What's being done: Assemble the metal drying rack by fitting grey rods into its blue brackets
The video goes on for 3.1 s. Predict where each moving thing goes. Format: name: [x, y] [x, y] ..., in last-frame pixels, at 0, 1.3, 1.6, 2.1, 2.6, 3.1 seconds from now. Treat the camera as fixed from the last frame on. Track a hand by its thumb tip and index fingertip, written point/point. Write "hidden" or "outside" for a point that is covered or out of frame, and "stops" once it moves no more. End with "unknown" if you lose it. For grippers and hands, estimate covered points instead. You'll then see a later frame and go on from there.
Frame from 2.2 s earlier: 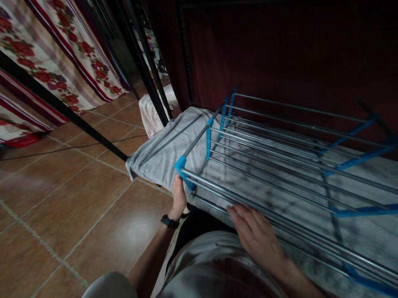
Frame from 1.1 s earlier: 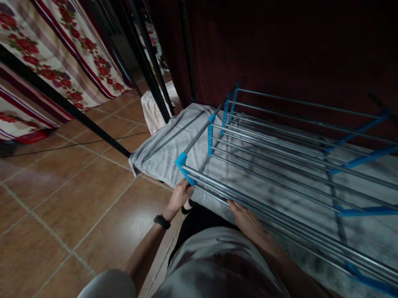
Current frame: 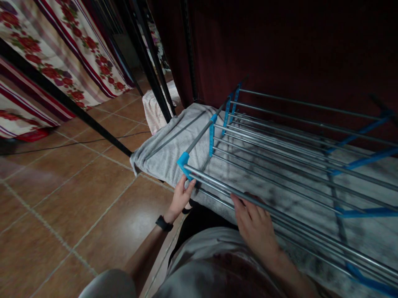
right hand: [238, 215]/[228, 201] [246, 208]/[233, 193] [240, 214]/[229, 204] [266, 215]/[260, 207] [263, 210]/[254, 205] [262, 207]/[255, 206]

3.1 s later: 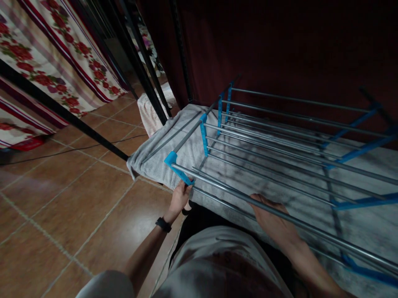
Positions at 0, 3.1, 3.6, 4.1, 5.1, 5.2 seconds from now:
metal drying rack with blue brackets: [274, 158] [272, 148] [274, 158] stops
thin grey metal rod: [262, 222] [251, 211] [263, 221] stops
left hand: [191, 186]/[192, 185] [245, 190]/[248, 189] [191, 197]/[193, 194] [191, 189]/[193, 183] stops
right hand: [259, 205]/[253, 204] outside [255, 223]/[252, 214] [237, 214]/[232, 207] stops

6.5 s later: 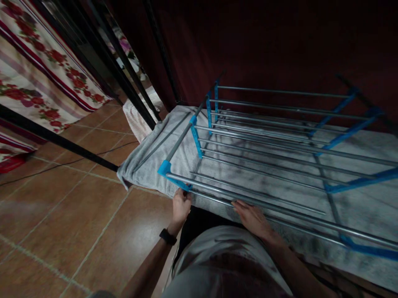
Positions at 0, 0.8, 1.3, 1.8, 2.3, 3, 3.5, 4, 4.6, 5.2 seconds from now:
metal drying rack with blue brackets: [264, 151] [259, 141] [262, 141] [264, 138] [267, 139] [266, 140] [260, 138] [266, 152] [267, 150] [266, 148]
thin grey metal rod: [261, 215] [244, 205] [243, 205] [250, 202] [249, 204] [249, 203] [249, 205] [262, 214] [270, 217] [270, 219]
thick grey metal rod: [271, 207] [271, 207] [260, 199] [265, 197] [271, 198] [264, 198] [252, 197] [276, 206] [275, 204] [277, 208]
left hand: [189, 193]/[190, 192] [228, 197]/[233, 189] [232, 187]/[236, 186] [234, 188]/[245, 185] [232, 197]/[242, 196] [232, 197]/[246, 196] [236, 200]/[251, 199] [249, 210]/[259, 203] [175, 194]/[173, 189] [186, 173]/[184, 179]
right hand: [237, 211]/[230, 204] [340, 250]/[335, 244] outside outside outside outside outside [296, 232]/[293, 218] [266, 211]/[249, 205] [259, 209]/[247, 202]

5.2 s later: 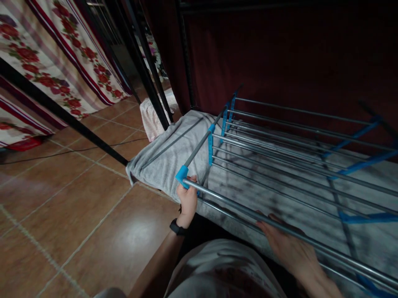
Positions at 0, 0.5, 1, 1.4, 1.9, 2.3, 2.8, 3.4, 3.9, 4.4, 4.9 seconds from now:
metal drying rack with blue brackets: [278, 164] [283, 165] [283, 165] [282, 164] [283, 165] [282, 164] [282, 165] [288, 169] stops
thick grey metal rod: [286, 229] [291, 238] [290, 229] [288, 229] [288, 232] [286, 237] [290, 236] [291, 228] [299, 232] [298, 229] [296, 228]
left hand: [196, 178]/[193, 184] [194, 173]/[191, 182] [180, 172]/[197, 176] [182, 175]/[199, 182] [187, 177]/[201, 183] [186, 180]/[199, 187] [185, 181]/[200, 187] [182, 178]/[194, 169] [188, 177]/[192, 175] [182, 175]/[193, 174] [183, 176]/[195, 176]
right hand: [267, 228]/[254, 218] [279, 234]/[262, 222] [274, 224]/[258, 211] [276, 225]/[257, 213] [277, 225]/[260, 211] [275, 229]/[260, 214] [268, 226]/[258, 211] [267, 224]/[261, 200] [252, 254]/[236, 236] [250, 210]/[234, 192] [252, 211]/[234, 193]

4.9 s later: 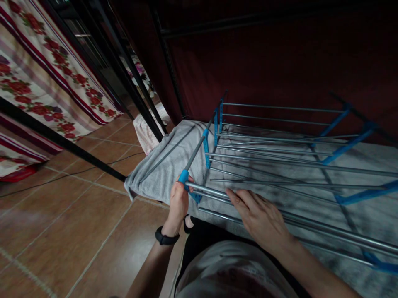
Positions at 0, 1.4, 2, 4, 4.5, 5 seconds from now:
metal drying rack with blue brackets: [270, 163] [270, 163] [270, 165] [270, 154] [267, 155] [266, 155]
thin grey metal rod: [280, 235] [277, 229] [278, 232] [254, 217] [248, 217] [250, 217]
left hand: [178, 182]/[190, 182] [200, 205]/[199, 204] [200, 209]/[200, 208] [245, 216]/[250, 213] unknown
right hand: [246, 206]/[227, 192] [248, 222]/[236, 212] [249, 227]/[237, 216] [389, 267]/[392, 264] [379, 260]/[372, 262] [376, 258]/[369, 262]

